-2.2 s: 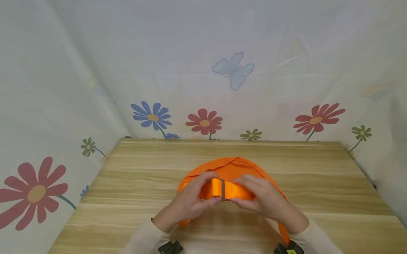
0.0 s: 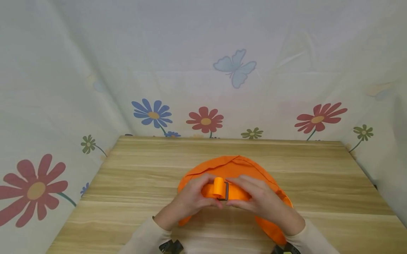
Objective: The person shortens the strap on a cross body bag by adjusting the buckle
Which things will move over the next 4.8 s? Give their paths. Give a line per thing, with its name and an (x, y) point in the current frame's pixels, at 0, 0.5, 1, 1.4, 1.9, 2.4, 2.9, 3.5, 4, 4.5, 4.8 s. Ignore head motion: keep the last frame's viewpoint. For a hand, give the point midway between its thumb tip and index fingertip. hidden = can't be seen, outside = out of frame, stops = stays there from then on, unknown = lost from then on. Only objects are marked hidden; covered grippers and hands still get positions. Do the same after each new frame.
left hand: (217, 192) (218, 192) (216, 191) (211, 190) (193, 189) (198, 188) (224, 189) (217, 184) (217, 184) (221, 188) (215, 185)
right hand: (221, 192) (222, 192) (224, 192) (226, 191) (231, 189) (228, 190) (226, 189) (233, 189) (231, 189) (224, 191) (231, 188)

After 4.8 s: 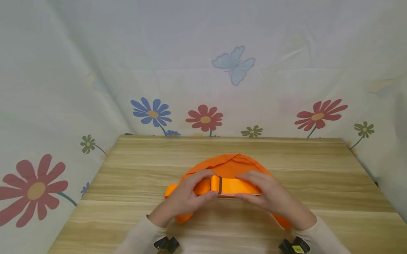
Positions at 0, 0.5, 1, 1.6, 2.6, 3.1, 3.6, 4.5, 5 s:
left hand: (215, 184) (211, 183) (213, 182) (214, 182) (210, 187) (211, 184) (213, 187) (215, 192) (211, 192)
right hand: (230, 186) (229, 187) (227, 186) (223, 186) (223, 188) (222, 188) (220, 188) stops

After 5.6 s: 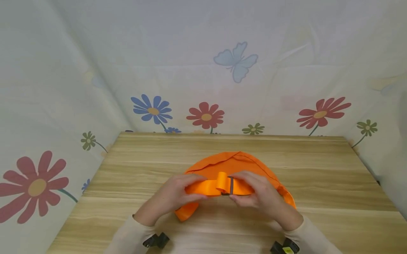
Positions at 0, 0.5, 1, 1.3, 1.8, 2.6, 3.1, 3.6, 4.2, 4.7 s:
left hand: (203, 188) (183, 187) (219, 186) (221, 185) (219, 187) (219, 185) (212, 182) (212, 182) (215, 189) (216, 192)
right hand: (224, 186) (229, 182) (224, 185) (229, 184) (235, 188) (226, 188) (228, 188) (224, 188) (220, 188) (221, 189)

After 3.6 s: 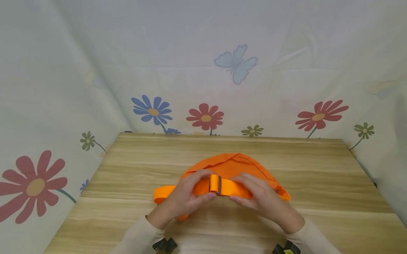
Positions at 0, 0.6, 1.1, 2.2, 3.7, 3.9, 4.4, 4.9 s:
left hand: (212, 183) (214, 190) (216, 192) (212, 189) (217, 188) (219, 190) (218, 187) (217, 184)
right hand: (224, 189) (220, 189) (221, 189) (223, 188) (231, 188) (234, 191) (231, 190) (227, 188)

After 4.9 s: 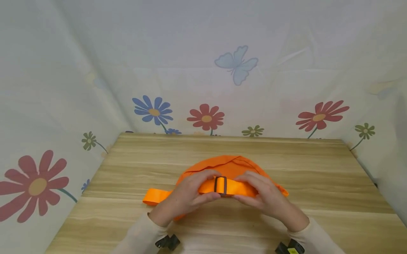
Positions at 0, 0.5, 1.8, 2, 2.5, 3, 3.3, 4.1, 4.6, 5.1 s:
orange cross body bag: (226, 171) (226, 171) (222, 171) (222, 171) (220, 171) (217, 171) (215, 171) (212, 171) stops
left hand: (218, 184) (221, 187) (220, 187) (222, 188) (219, 188) (215, 185) (217, 189) (219, 194) (217, 195) (211, 190)

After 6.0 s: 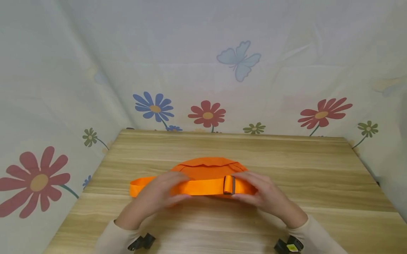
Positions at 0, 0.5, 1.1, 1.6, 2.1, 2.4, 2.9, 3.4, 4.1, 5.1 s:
orange cross body bag: (210, 173) (209, 173) (213, 166) (215, 165) (214, 165) stops
left hand: (187, 188) (196, 187) (221, 185) (221, 182) (222, 181) (225, 183) (225, 187) (224, 187) (214, 185) (224, 187)
right hand: (226, 186) (226, 186) (229, 184) (235, 184) (234, 184) (231, 185) stops

